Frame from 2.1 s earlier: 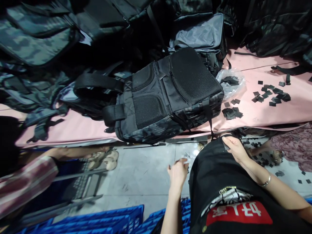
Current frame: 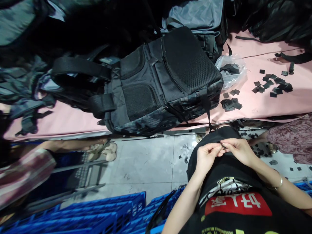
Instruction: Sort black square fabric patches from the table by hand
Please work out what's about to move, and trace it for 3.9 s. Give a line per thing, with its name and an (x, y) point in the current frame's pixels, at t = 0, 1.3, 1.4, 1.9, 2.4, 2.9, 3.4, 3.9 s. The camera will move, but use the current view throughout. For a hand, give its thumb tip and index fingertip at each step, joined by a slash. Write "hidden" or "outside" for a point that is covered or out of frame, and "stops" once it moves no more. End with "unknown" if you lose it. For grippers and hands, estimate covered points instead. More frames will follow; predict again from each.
left hand: (222, 147)/(223, 146) (223, 147)/(224, 148) (223, 147)/(224, 148) (223, 148)/(224, 149) (218, 143)/(218, 138) (225, 146)/(218, 145) (215, 141)/(215, 150) (220, 145)/(218, 146)
right hand: (224, 144)/(218, 144) (225, 144)/(219, 149) (225, 144)/(219, 149) (227, 147)/(218, 144) (224, 137)/(224, 143) (220, 138)/(230, 146) (220, 142)/(217, 145) (220, 141)/(226, 147)

